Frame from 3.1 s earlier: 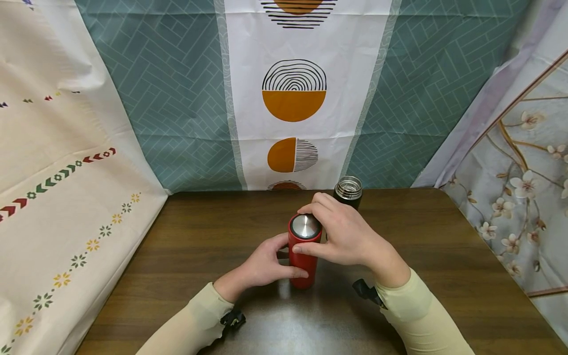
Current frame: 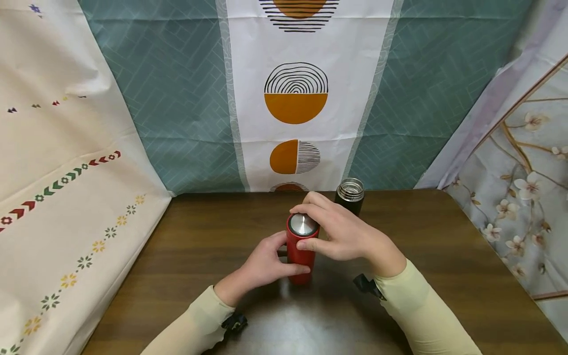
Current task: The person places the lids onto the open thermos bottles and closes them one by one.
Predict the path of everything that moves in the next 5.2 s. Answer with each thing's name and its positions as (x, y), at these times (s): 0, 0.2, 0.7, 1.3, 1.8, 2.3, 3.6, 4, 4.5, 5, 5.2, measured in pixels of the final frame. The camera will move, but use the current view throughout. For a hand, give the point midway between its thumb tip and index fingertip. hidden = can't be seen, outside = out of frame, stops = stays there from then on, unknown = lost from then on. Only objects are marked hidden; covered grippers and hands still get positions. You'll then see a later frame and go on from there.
red thermos bottle: (301, 259) (296, 253) (284, 242) (276, 232) (271, 229) stops
red lid with silver top: (303, 227) (296, 221) (283, 210) (272, 200) (268, 198) stops
left hand: (306, 254) (300, 248) (286, 237) (277, 228) (272, 226) (269, 226) (264, 234) (258, 243) (261, 255) (278, 260) (285, 259)
right hand: (291, 230) (284, 225) (272, 214) (261, 204) (257, 201) (254, 201) (276, 209) (289, 223) (307, 238) (326, 246) (335, 248)

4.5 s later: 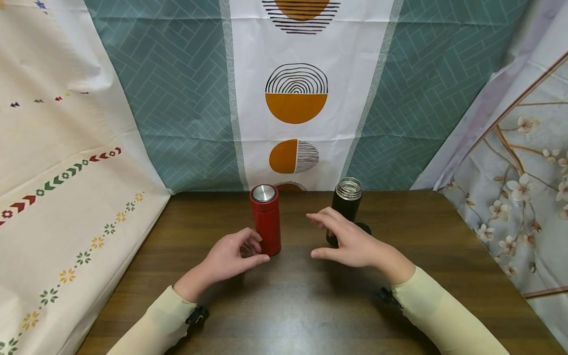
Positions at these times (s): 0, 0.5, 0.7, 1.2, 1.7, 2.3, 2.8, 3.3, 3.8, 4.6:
left hand: (261, 252) (277, 258) (284, 257) (299, 253) (317, 244) (331, 230) (337, 219) (341, 214) stops
right hand: (306, 235) (325, 244) (333, 245) (353, 240) (359, 231) (356, 231) (353, 232) stops

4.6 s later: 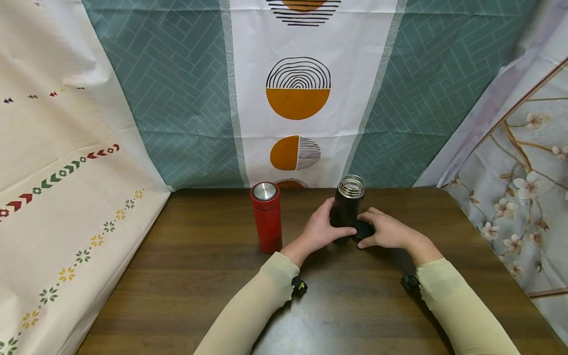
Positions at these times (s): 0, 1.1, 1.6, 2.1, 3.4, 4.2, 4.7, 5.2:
black thermos bottle: (345, 211) (344, 212) (340, 219) (330, 230) (309, 256) (307, 259) stops
black lid: (363, 231) (363, 231) (363, 230) (359, 227) (344, 217) (324, 221) (316, 224) (312, 226)
left hand: (346, 214) (343, 216) (338, 223) (329, 234) (307, 258) stops
right hand: (355, 234) (355, 234) (355, 233) (352, 228) (337, 220) (317, 227) (310, 229) (303, 233)

